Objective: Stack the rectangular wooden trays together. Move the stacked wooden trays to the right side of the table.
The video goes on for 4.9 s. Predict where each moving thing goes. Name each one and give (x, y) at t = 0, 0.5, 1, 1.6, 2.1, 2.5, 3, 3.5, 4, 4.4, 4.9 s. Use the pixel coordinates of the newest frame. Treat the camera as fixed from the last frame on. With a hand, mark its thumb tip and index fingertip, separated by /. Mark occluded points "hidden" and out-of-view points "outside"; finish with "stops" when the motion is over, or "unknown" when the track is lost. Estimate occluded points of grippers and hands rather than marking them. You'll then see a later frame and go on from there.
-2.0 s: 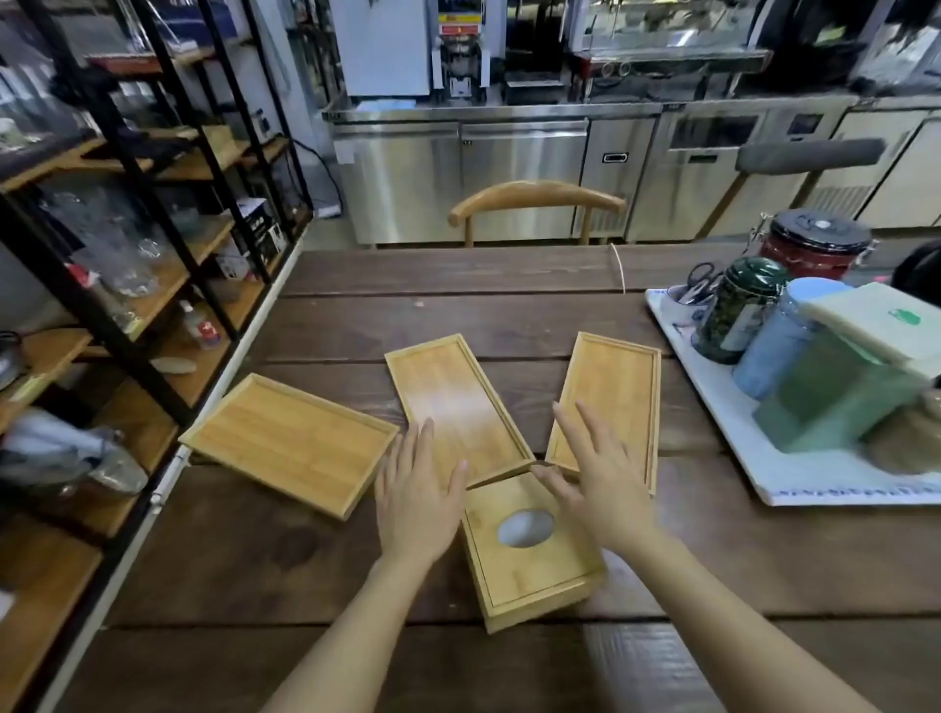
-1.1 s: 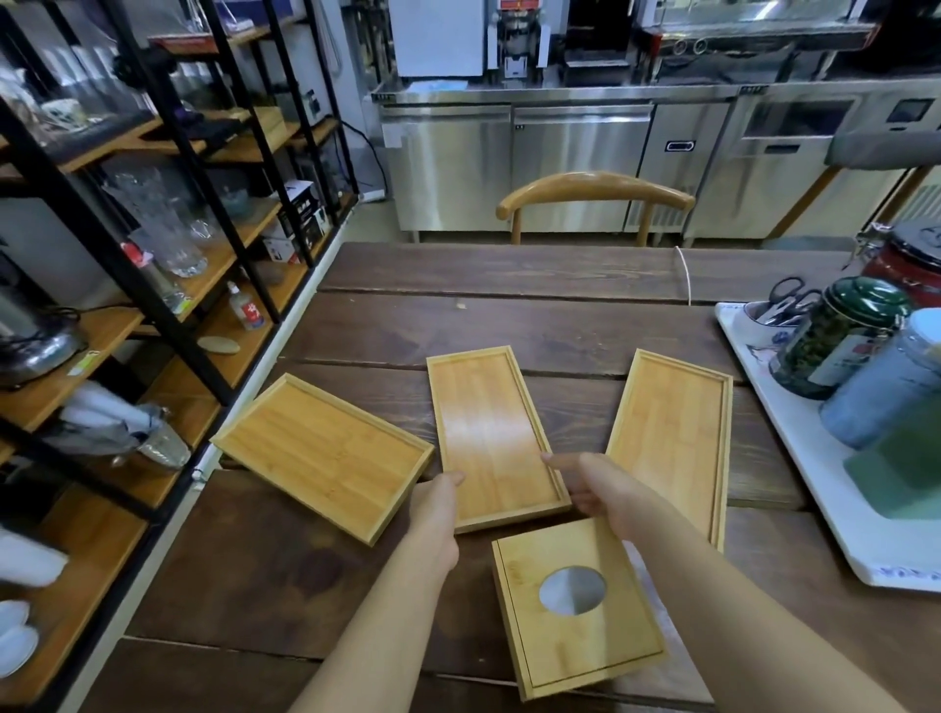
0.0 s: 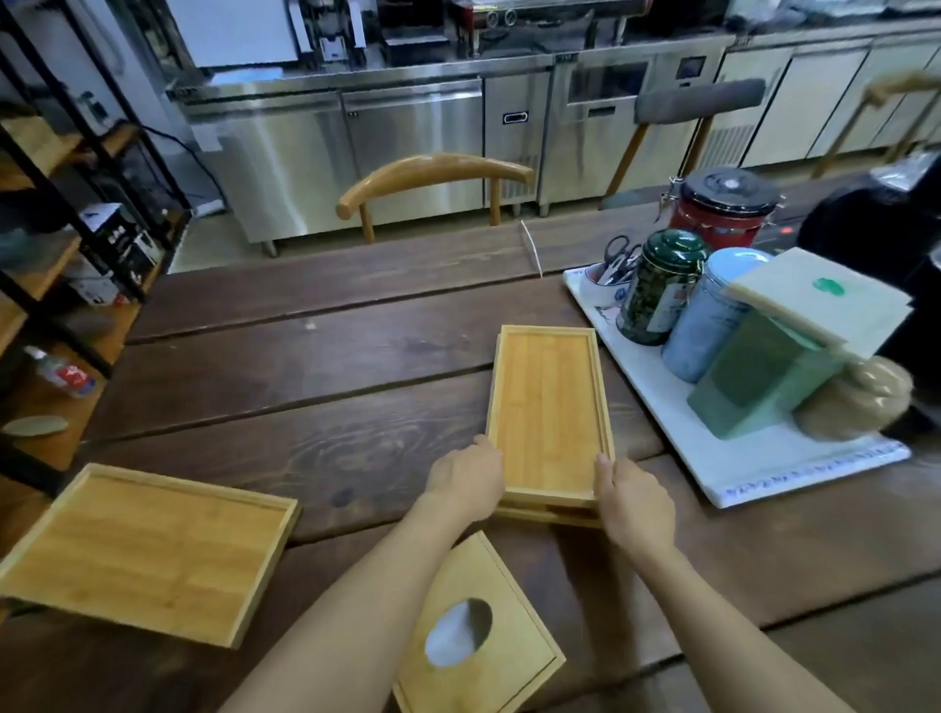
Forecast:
rectangular wooden tray: (548, 412) (543, 416) (546, 414) (327, 363) (152, 526) (161, 543) (166, 550) (165, 556) (310, 363) (537, 378) (579, 409)
rectangular wooden tray: (547, 515) (547, 515) (530, 495) (230, 484) (38, 619) (51, 613) (78, 618) (89, 639) (211, 453) (592, 412) (680, 426)
rectangular wooden tray: (147, 551) (147, 551) (147, 551) (147, 551) (147, 551) (147, 551) (210, 586) (279, 623) (377, 486) (579, 493) (620, 513)
left hand: (488, 452)/(475, 448) (483, 461)/(475, 456) (512, 445)/(497, 435) (286, 382)/(288, 402) (114, 556)/(127, 568) (129, 574)/(141, 593) (125, 578)/(144, 575) (115, 581)/(140, 583) (272, 364)/(291, 369) (510, 374)/(516, 381) (556, 404)/(547, 414)
right hand: (606, 449)/(612, 474) (593, 466)/(605, 486) (574, 425)/(594, 432) (377, 360)/(377, 362) (191, 483)/(208, 470) (209, 497)/(217, 488) (129, 523)/(205, 482) (128, 509)/(198, 487) (302, 323)/(336, 343) (548, 346)/(549, 367) (601, 394)/(596, 388)

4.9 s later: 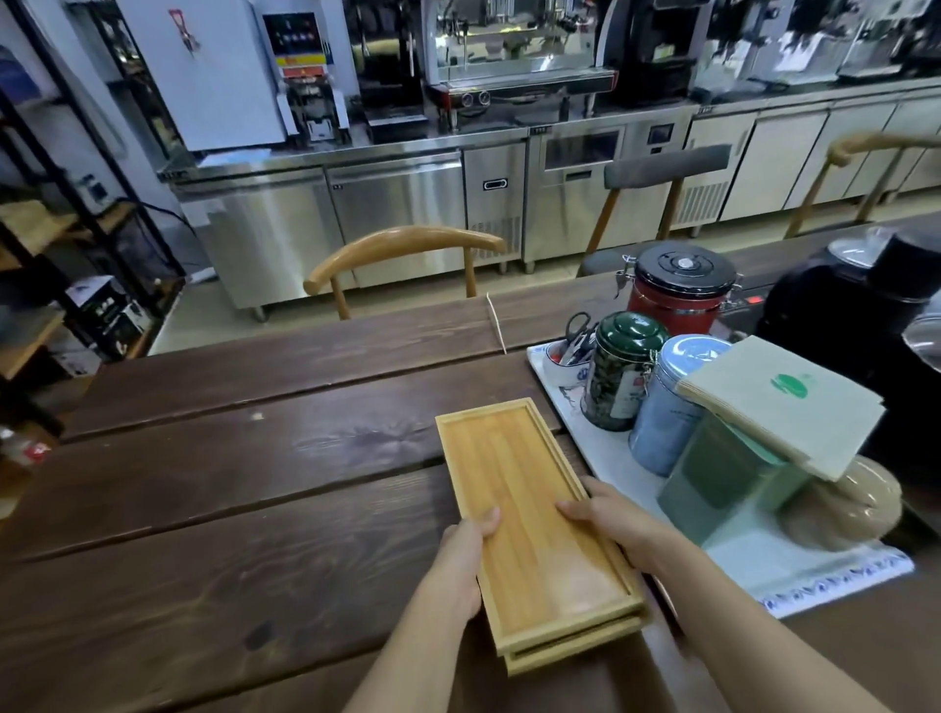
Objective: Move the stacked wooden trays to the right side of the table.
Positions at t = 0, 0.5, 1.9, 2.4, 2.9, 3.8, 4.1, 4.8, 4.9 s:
rectangular wooden tray: (532, 517) (556, 515) (563, 489) (560, 495) (571, 495) (570, 496) (562, 492) stops
rectangular wooden tray: (575, 644) (618, 632) (609, 612) (614, 615) (621, 621) (619, 618) (610, 615) stops
rectangular wooden tray: (578, 654) (619, 643) (596, 623) (474, 453) (474, 453) (474, 453) (474, 453) (603, 619) (603, 619)
left hand: (506, 512)/(500, 520) (526, 515)/(492, 485) (516, 500)/(489, 454) (517, 511)/(480, 471) (527, 523)/(490, 471) (527, 524)/(493, 474) (518, 524)/(492, 466) (531, 519)/(483, 483) (531, 519)/(483, 484)
right hand: (554, 502)/(551, 491) (589, 494)/(581, 464) (600, 480)/(595, 458) (598, 483)/(594, 459) (616, 485)/(609, 460) (617, 492)/(608, 460) (607, 484)/(600, 455) stops

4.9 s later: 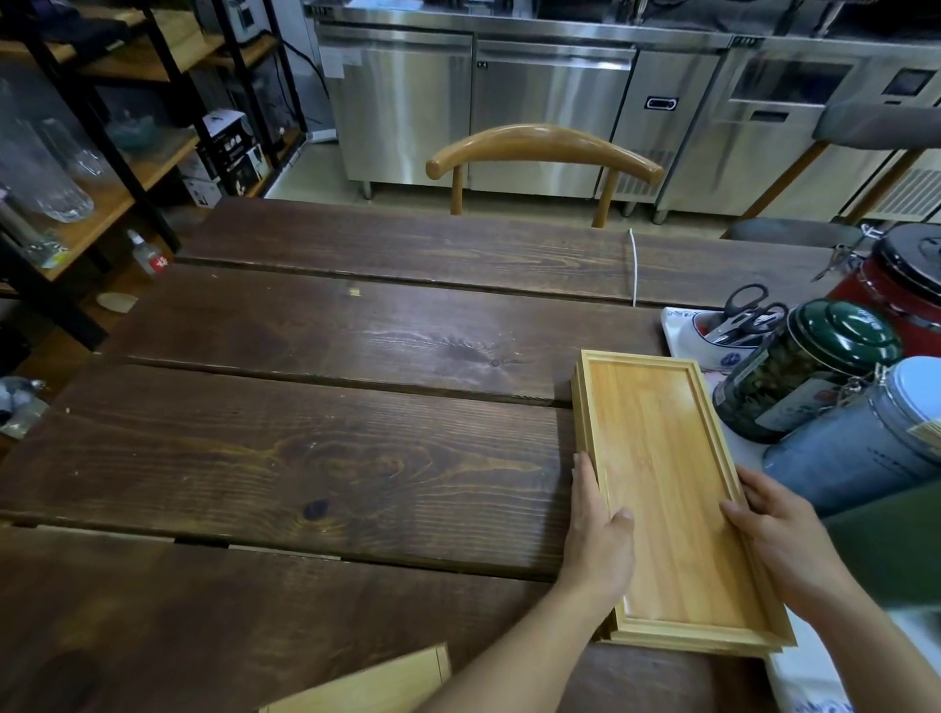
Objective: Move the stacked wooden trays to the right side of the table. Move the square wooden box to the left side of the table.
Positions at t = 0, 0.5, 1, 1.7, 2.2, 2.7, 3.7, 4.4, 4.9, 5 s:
rectangular wooden tray: (685, 648) (688, 649) (703, 670) hidden hidden hidden hidden hidden hidden hidden
square wooden box with oval hole: (368, 687) (368, 687) (368, 687) (368, 687) (368, 687) (368, 687) (368, 687) (368, 687) outside outside
left hand: (626, 505)/(578, 446) (625, 507)/(580, 453) (631, 651)/(627, 600) (614, 630)/(620, 612) (612, 626)/(623, 612) (630, 638)/(628, 616) (637, 637)/(630, 617) (527, 586)/(497, 531) outside/(310, 680) outside/(300, 677)
right hand: (725, 501)/(724, 460) (728, 524)/(724, 472) (735, 696)/(738, 624) (748, 657)/(773, 652) (758, 656)/(762, 637) (758, 661)/(767, 641) (756, 656)/(773, 653) (609, 649)/(634, 553) outside/(417, 652) outside/(400, 657)

